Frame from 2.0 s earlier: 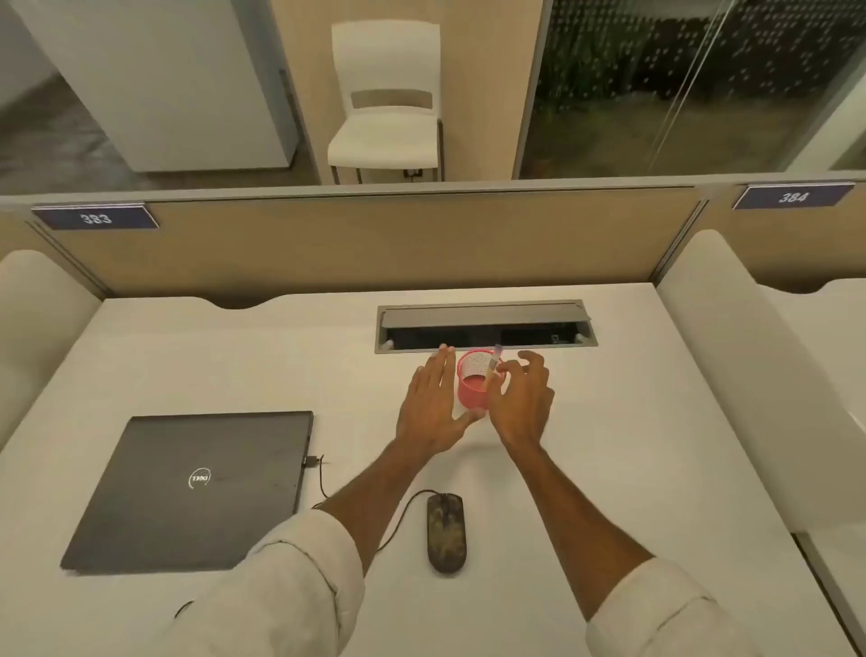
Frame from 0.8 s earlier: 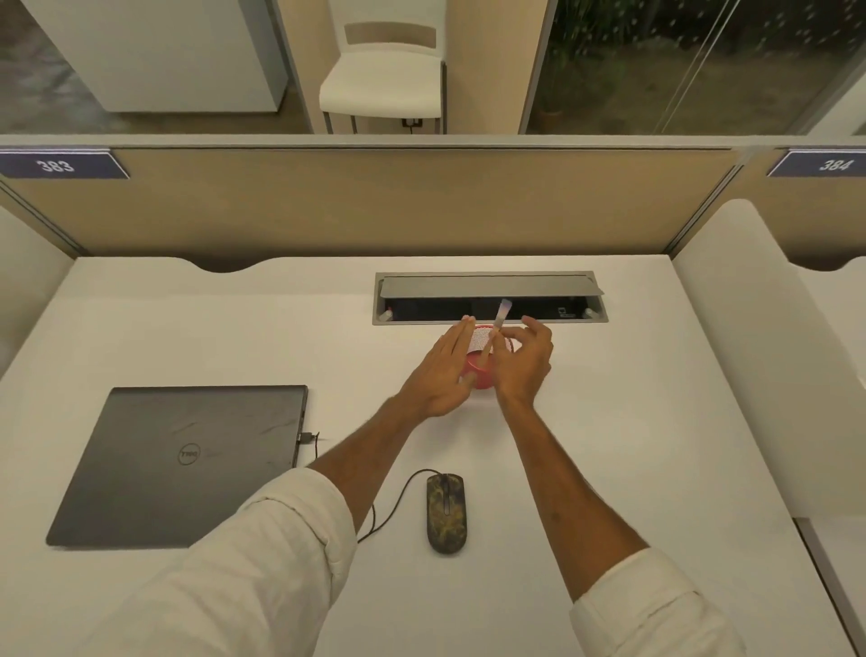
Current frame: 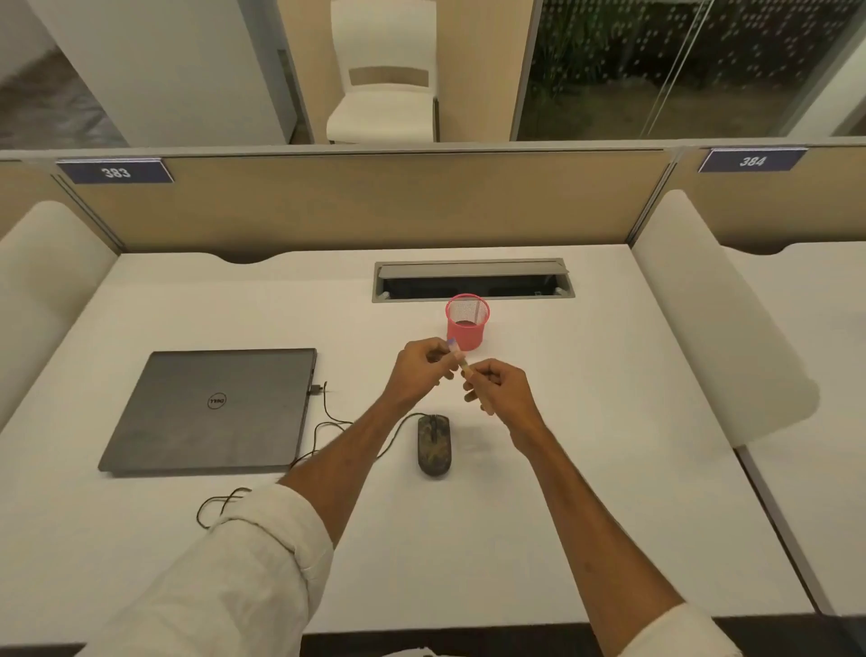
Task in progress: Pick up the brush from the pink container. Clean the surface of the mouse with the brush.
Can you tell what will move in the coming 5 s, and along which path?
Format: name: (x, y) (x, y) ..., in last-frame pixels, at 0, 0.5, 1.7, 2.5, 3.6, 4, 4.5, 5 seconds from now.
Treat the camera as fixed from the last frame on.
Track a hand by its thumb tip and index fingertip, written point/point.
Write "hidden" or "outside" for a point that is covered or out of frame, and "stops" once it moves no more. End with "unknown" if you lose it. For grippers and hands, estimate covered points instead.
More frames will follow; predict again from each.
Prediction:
small yellow-handled brush: (467, 368) (477, 402) (466, 436) (462, 436) (508, 489) (516, 550) outside outside
black wired mouse: (434, 444) (434, 444) (433, 444) (432, 440) (445, 508) (443, 580) outside outside
left hand: (460, 350)/(457, 360) (444, 405)/(443, 409) (442, 480)/(425, 400) (446, 475)/(423, 398) (454, 559)/(439, 464) (457, 648)/(437, 530) outside/(420, 632) outside
right hand: (466, 369)/(466, 377) (488, 403)/(480, 406) (475, 431)/(461, 436) (473, 429)/(461, 434) (529, 487)/(517, 491) (552, 548)/(535, 549) outside outside

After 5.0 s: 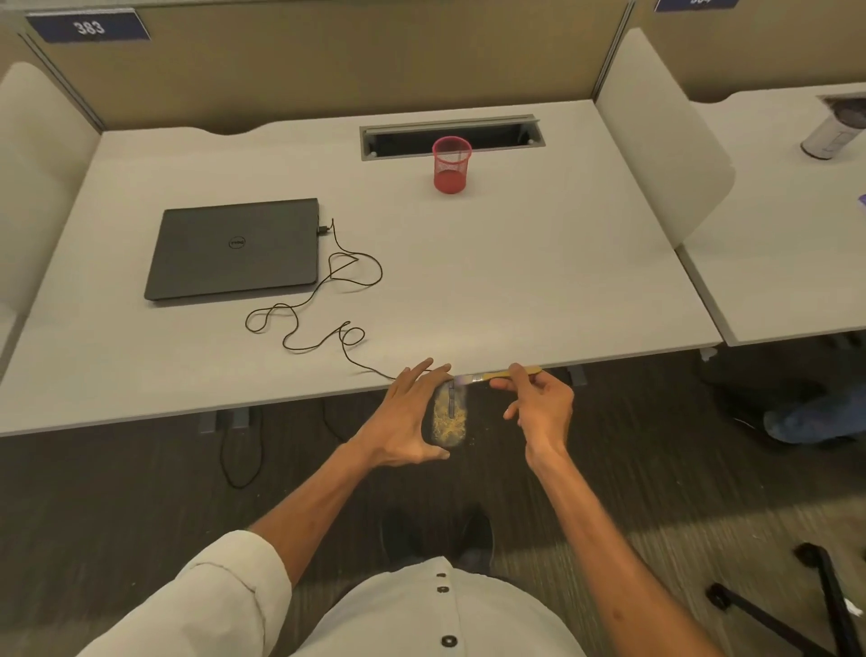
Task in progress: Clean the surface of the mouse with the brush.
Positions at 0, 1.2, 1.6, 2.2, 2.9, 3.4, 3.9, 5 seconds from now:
small yellow-handled brush: (495, 375) (521, 383) (520, 391) (514, 394) (520, 402) (507, 408) (509, 412) (525, 421)
left hand: (455, 451)/(448, 369) (470, 456)/(462, 379) (471, 452)/(461, 372) (469, 450)/(458, 370) (463, 453)/(453, 374) (468, 454)/(455, 378) (475, 454)/(462, 380) (476, 452)/(457, 377)
right hand: (516, 364)/(507, 376) (540, 376)/(532, 384) (539, 383)/(532, 394) (532, 386)/(522, 397) (535, 394)/(526, 406) (525, 400)/(517, 412) (524, 405)/(517, 411) (543, 416)/(532, 427)

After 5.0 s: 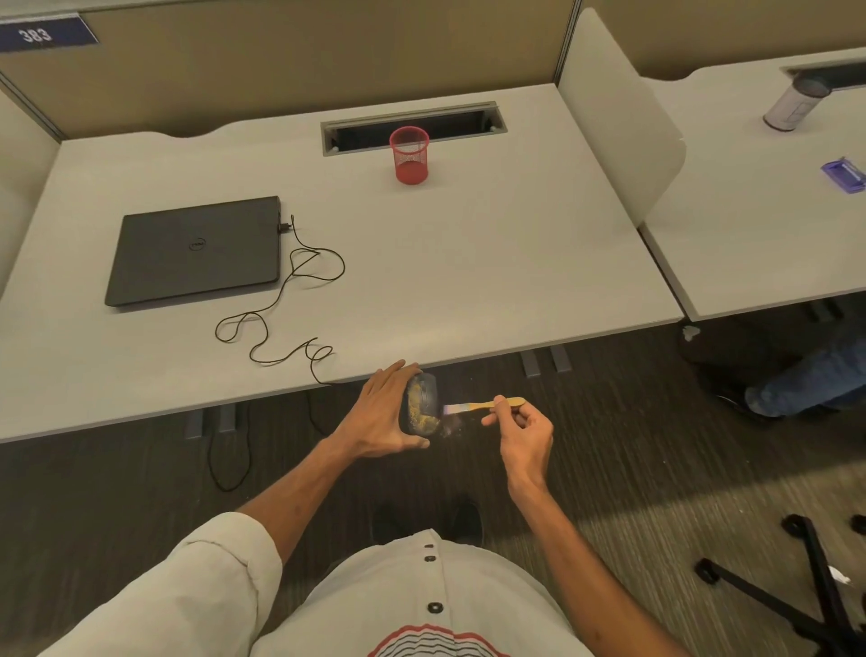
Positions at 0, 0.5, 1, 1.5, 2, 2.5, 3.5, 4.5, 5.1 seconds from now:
small yellow-handled brush: (483, 405) (474, 414) (457, 415) (474, 421) (487, 427) (485, 420) (472, 418) (474, 416) (445, 422)
black wired mouse: (422, 404) (421, 404) (418, 408) (417, 406) (424, 404) (429, 406) (442, 384) stops
left hand: (434, 438)/(416, 365) (435, 437)/(417, 365) (431, 441)/(413, 371) (431, 440)/(410, 369) (439, 438)/(417, 367) (445, 439)/(421, 368) (464, 416)/(426, 348) (466, 419)/(430, 350) (464, 424)/(427, 353)
right hand: (500, 399)/(490, 411) (489, 410)/(482, 420) (474, 410)/(465, 416) (490, 417)/(479, 427) (502, 423)/(492, 435) (502, 415)/(493, 425) (474, 427)/(478, 419) (475, 427)/(480, 419) (446, 430)/(452, 420)

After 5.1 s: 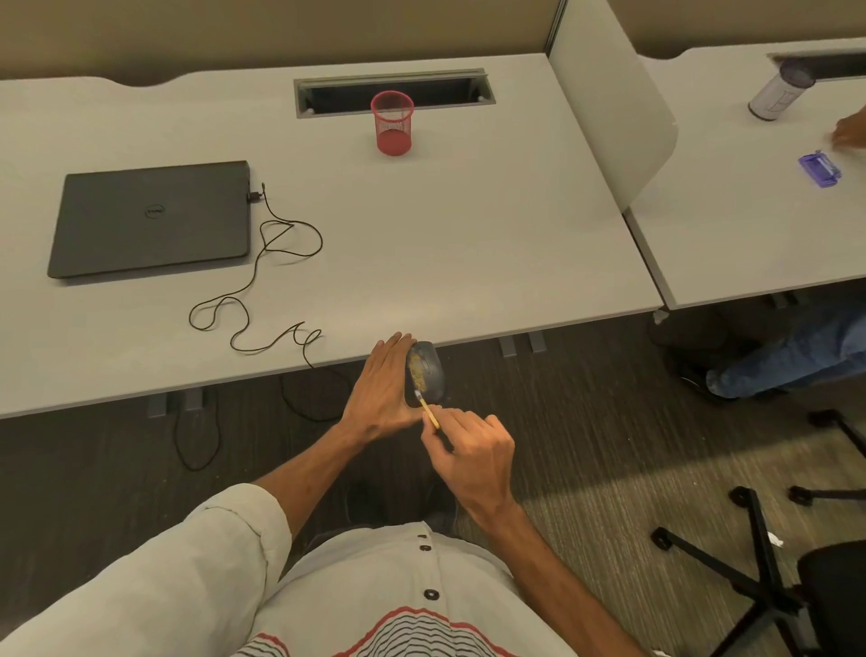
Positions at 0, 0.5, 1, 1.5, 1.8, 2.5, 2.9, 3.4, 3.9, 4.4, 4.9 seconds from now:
small yellow-handled brush: (428, 410) (427, 407) (431, 397) (409, 413) (426, 398) (422, 395) (412, 392) (407, 405) (414, 387) (416, 373) (410, 377)
left hand: (447, 412)/(409, 337) (444, 403)/(407, 333) (440, 402)/(401, 335) (438, 404)/(399, 332) (435, 404)/(399, 337) (437, 402)/(405, 334) (431, 401)/(401, 334) (435, 404)/(405, 339) (430, 408)/(408, 348) stops
right hand: (429, 419)/(435, 409) (424, 422)/(433, 410) (433, 405)/(438, 389) (411, 421)/(417, 407) (425, 409)/(434, 394) (420, 401)/(430, 387) (412, 398)/(419, 385) (402, 408)/(410, 393) (415, 397)/(421, 384) (418, 384)/(424, 371) (417, 381)/(418, 368)

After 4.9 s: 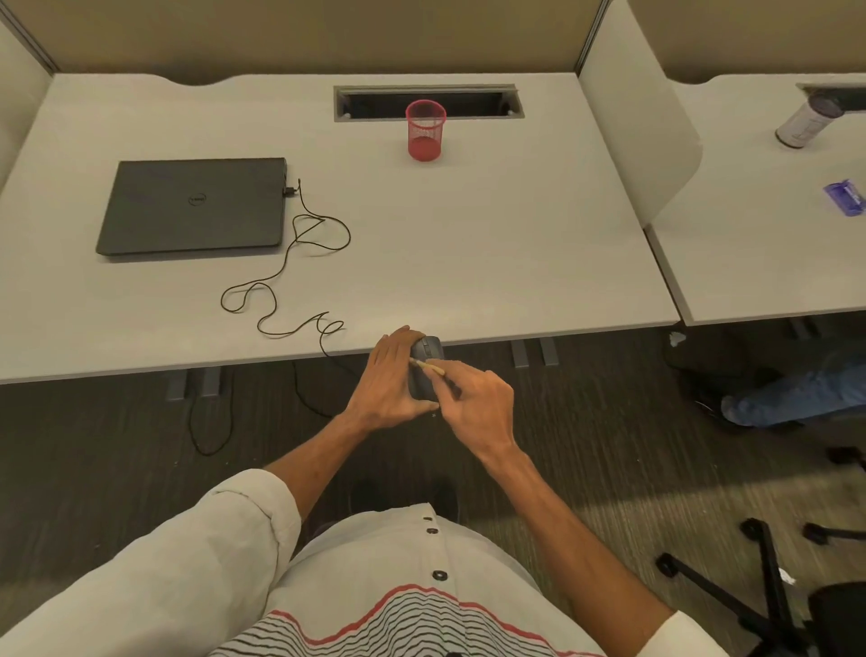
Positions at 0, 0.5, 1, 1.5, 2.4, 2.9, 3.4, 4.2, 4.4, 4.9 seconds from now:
small yellow-handled brush: (428, 367) (424, 367) (428, 354) (441, 351) (455, 344) (452, 366) (448, 366) (426, 377) (420, 345) (426, 349)
black wired mouse: (426, 368) (425, 369) (422, 366) (423, 365) (426, 361) (422, 362) (421, 357) (412, 357) (412, 355) (413, 340)
left hand: (443, 402)/(421, 335) (443, 403)/(420, 336) (440, 402)/(417, 335) (438, 401)/(415, 335) (440, 398)/(417, 330) (438, 398)/(413, 332) (437, 392)/(413, 325) (429, 390)/(404, 324) (428, 388)/(405, 320) (427, 374)/(404, 306)
right hand: (435, 371)/(436, 359) (429, 374)/(429, 360) (433, 362)/(434, 346) (444, 351)/(446, 351) (462, 339)/(460, 349) (455, 353)/(457, 364) (452, 356)/(455, 366) (423, 377)/(429, 381) (427, 358)/(425, 342) (427, 349)/(427, 350)

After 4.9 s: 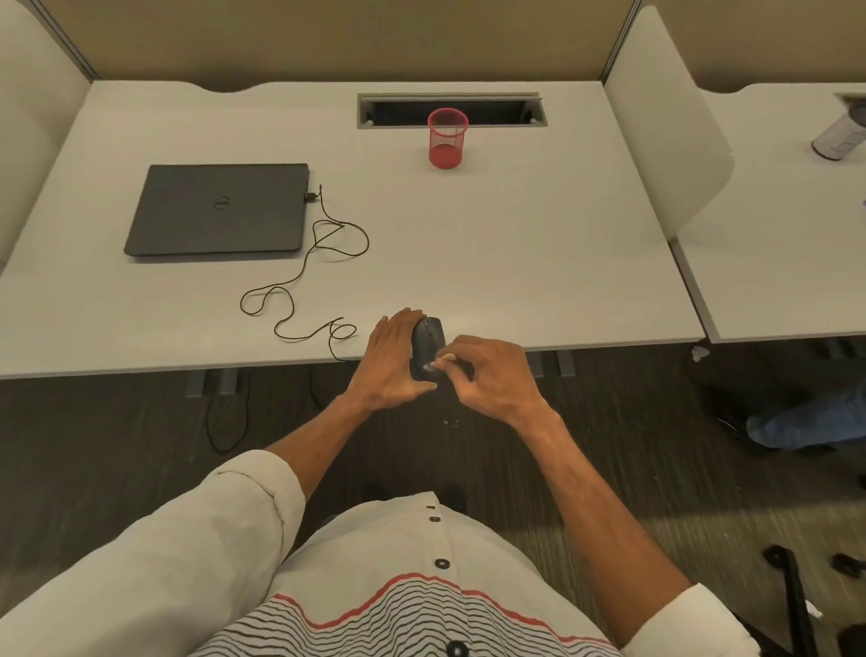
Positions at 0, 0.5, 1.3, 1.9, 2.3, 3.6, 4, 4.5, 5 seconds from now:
small yellow-handled brush: (441, 360) (441, 386) (459, 362) (469, 367) (468, 398) (463, 378) (450, 383) (454, 382) (458, 382)
black wired mouse: (428, 350) (429, 359) (431, 381) (440, 387) (434, 385) (429, 380) (429, 382) (431, 382) (425, 374)
left hand: (441, 384)/(420, 315) (444, 394)/(422, 326) (447, 417)/(421, 345) (455, 426)/(427, 351) (452, 423)/(422, 352) (444, 419)/(419, 344) (444, 421)/(419, 346) (447, 422)/(420, 347) (444, 412)/(415, 340)
right hand: (442, 360)/(441, 361) (442, 384)/(442, 388) (465, 369)/(461, 355) (481, 372)/(476, 365) (472, 386)/(472, 391) (472, 366)/(473, 376) (455, 379)/(452, 378) (461, 374)/(463, 392) (465, 370)/(466, 383)

